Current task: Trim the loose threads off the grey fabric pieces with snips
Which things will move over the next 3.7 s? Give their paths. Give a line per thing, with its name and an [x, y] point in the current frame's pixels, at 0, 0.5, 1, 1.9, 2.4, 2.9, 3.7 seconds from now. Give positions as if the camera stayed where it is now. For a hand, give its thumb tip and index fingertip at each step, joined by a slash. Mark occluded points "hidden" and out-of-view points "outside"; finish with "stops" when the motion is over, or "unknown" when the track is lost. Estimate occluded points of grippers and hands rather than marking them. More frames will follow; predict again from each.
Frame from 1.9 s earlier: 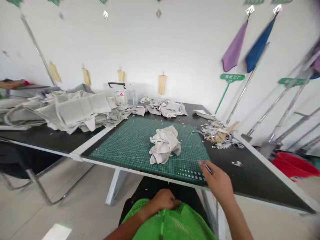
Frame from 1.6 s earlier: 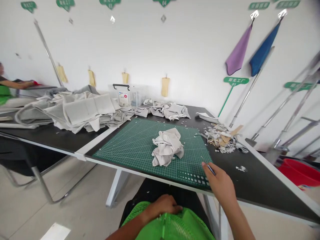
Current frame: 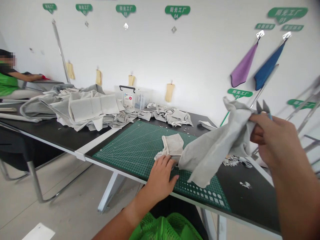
blue thread snips: [265, 111] [286, 111] [232, 106] [260, 112] [211, 123] [195, 144] [183, 141]
light grey fabric piece: [220, 143] [238, 155] [206, 149] [185, 152] [180, 151] [167, 161] [172, 165]
crumpled grey fabric piece: [171, 146] [147, 133] [126, 132] stops
left hand: [178, 174]/[177, 162] [141, 141]/[142, 141] [168, 140]/[171, 132] [175, 121]/[182, 125] [174, 125]/[172, 129] [158, 146]/[157, 144] [175, 141]/[176, 142]
right hand: [247, 116]/[265, 125] [263, 117]/[284, 128] [219, 111]/[225, 119] [245, 116]/[240, 118] [206, 128]/[212, 135] [191, 144]/[193, 149] [179, 140]/[179, 141]

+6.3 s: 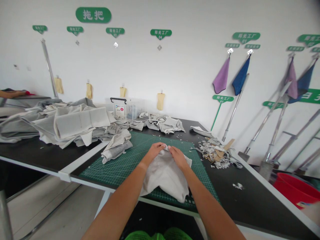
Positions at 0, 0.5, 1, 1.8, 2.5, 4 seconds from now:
left hand: [166, 145]/[167, 147] [166, 146]/[167, 147] [165, 146]/[167, 148] [166, 146]/[166, 146] [160, 142]/[160, 142] [170, 150]/[168, 153]

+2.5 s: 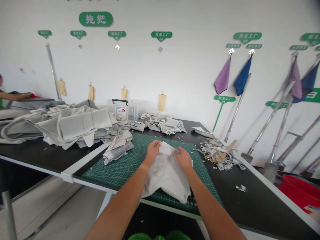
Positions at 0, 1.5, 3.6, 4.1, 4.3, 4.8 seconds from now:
left hand: [161, 143]/[162, 144] [171, 151]/[170, 154] stops

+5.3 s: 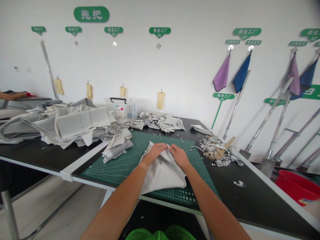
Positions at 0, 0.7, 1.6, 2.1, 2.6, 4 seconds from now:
blue thread snips: hidden hidden [172, 150] [180, 154] [208, 142] [172, 167]
light grey fabric piece: [162, 171] [162, 172] [162, 171] [155, 165] [173, 153] [156, 179]
left hand: [168, 147]/[168, 149] [168, 147]/[169, 148] [164, 142]/[165, 144] [153, 126]/[155, 127] [139, 98]/[143, 97] [170, 127]/[172, 131]
right hand: [170, 147]/[172, 153] [171, 147]/[172, 153] [169, 152]/[169, 155] [176, 155]/[179, 160] [204, 141]/[203, 144] [161, 164]/[162, 168]

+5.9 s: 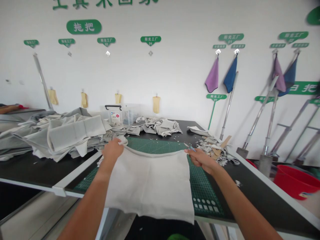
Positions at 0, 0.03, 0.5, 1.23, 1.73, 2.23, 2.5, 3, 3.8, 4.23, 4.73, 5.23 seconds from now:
blue thread snips: [190, 147] [189, 149] [189, 155] [189, 155] [187, 155] [185, 157] [184, 160] hidden hidden hidden hidden hidden
left hand: [124, 143]/[122, 141] [126, 146]/[125, 143] [179, 157]/[179, 156] [179, 157]/[179, 159] [179, 158]/[179, 157] [178, 155]/[178, 156] stops
right hand: [186, 150]/[195, 157] [184, 152]/[193, 158] [183, 157]/[183, 159] [183, 158]/[187, 161] [182, 159]/[183, 159] [181, 156]/[183, 162] [182, 154]/[185, 162] [182, 155]/[187, 162] [181, 156]/[185, 163] stops

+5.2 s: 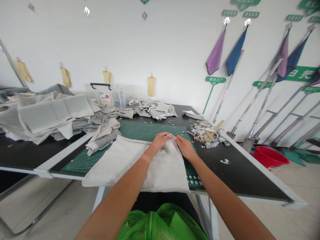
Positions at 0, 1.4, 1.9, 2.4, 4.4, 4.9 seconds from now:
blue thread snips: hidden [181, 137] [185, 135] [193, 132] [248, 57] [285, 53]
light grey fabric piece: [139, 164] [141, 164] [142, 165] [150, 162] [177, 129] [160, 123]
left hand: [172, 136]/[173, 137] [173, 138]/[173, 138] [171, 139]/[172, 139] [148, 140]/[151, 140] [137, 125]/[143, 122] [113, 109]/[119, 107]
right hand: [175, 137]/[179, 144] [176, 137]/[177, 140] [179, 135]/[178, 137] [185, 131]/[186, 133] [226, 59]/[223, 69] [252, 61]/[254, 65]

